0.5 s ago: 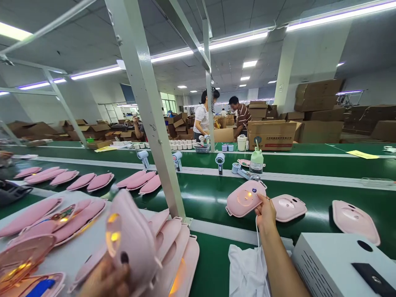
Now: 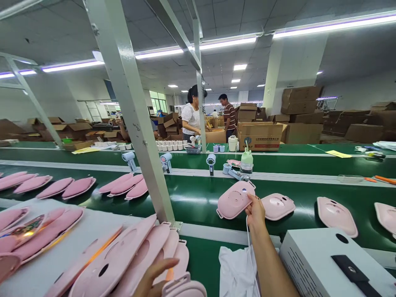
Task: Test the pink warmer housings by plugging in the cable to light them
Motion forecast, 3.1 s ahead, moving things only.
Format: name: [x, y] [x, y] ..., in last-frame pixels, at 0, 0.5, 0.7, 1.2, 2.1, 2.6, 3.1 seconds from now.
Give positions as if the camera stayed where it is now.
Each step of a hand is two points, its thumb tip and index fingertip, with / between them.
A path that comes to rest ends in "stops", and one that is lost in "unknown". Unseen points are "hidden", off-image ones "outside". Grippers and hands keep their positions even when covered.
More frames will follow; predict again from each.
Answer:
white charging cable: [248, 227] [243, 221] [202, 221] [205, 220] [202, 222] [222, 201] [218, 198]
pink warmer housing: [236, 200] [226, 194] [215, 182] stops
pink warmer housing: [137, 241] [161, 228] [172, 223] [179, 215] [175, 216] [180, 217] [186, 218]
right hand: [249, 191]/[249, 191] [229, 187]/[226, 187] [201, 219]/[193, 224] [203, 220]/[197, 234] [199, 225]/[190, 231] [219, 204]/[216, 217] [203, 201]/[207, 188]

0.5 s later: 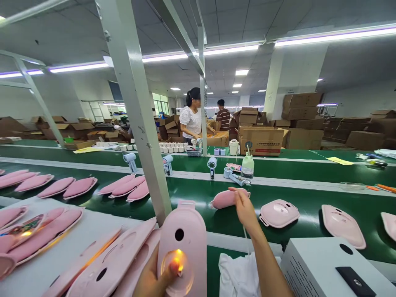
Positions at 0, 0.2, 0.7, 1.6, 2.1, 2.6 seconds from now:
white charging cable: [244, 227] [204, 227] [206, 225] [204, 227] [224, 206] [220, 203]
pink warmer housing: [228, 199] [218, 187] stops
pink warmer housing: [162, 233] [173, 228] [180, 220] [176, 220] [182, 221] [188, 223]
right hand: [230, 192]/[228, 191] [203, 225]/[194, 230] [204, 226]/[199, 240] [201, 231]/[191, 237] [221, 209]/[218, 223] [206, 206]/[209, 193]

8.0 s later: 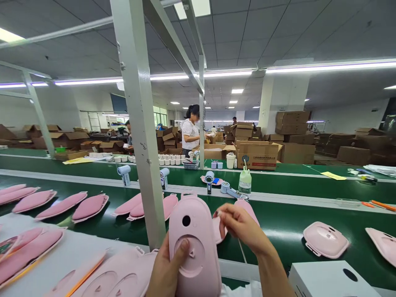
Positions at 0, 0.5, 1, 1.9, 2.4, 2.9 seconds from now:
white charging cable: [240, 245] [216, 244] [214, 248] [210, 247] [218, 234] [245, 222]
pink warmer housing: [194, 247] [189, 241] [187, 241] [176, 240] [180, 250] [202, 238]
left hand: [188, 232]/[184, 228] [186, 224]/[182, 219] [188, 229]/[179, 217] [162, 230]/[157, 219] unknown
right hand: [218, 210]/[214, 217] [214, 239]/[208, 257] [210, 248]/[197, 248] [211, 240]/[211, 257] [200, 233]/[200, 218] [228, 214]/[228, 205]

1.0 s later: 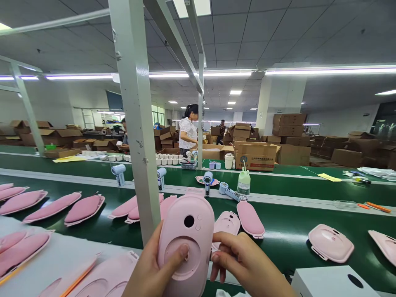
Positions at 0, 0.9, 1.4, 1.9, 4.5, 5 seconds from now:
white charging cable: [215, 253] [211, 252] [221, 239] [249, 226] [270, 214] [243, 218]
pink warmer housing: [186, 246] [174, 245] [180, 258] [203, 243] hidden [208, 234]
left hand: [187, 233]/[177, 219] [160, 235]/[153, 221] unknown
right hand: [211, 253]/[197, 254] [212, 245]/[212, 262] [202, 239]/[201, 221] [231, 217]/[229, 207] [268, 212]/[254, 218] [229, 224]/[225, 215]

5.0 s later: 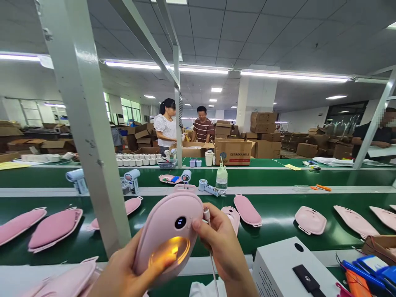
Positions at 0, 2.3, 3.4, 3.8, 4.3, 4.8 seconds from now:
white charging cable: [207, 214] [205, 240] [180, 253] [180, 252] [183, 243] [187, 231]
pink warmer housing: [169, 235] [196, 221] stops
pink warmer housing: hidden [170, 249] [146, 255] [144, 258] [145, 260] [145, 262]
right hand: [190, 222]/[191, 213] [199, 206]/[193, 214] [174, 262]/[165, 244] [172, 265]/[166, 258] [184, 240]/[186, 256] [163, 239]/[164, 227]

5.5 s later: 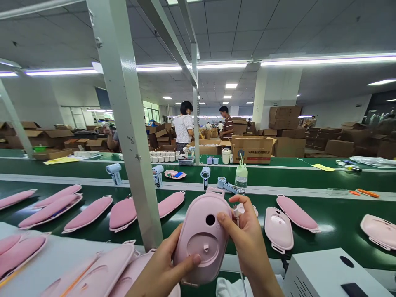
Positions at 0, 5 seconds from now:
white charging cable: [236, 214] [235, 268]
pink warmer housing: [203, 238] [251, 221]
right hand: [220, 211]/[230, 203] [207, 215]/[203, 221]

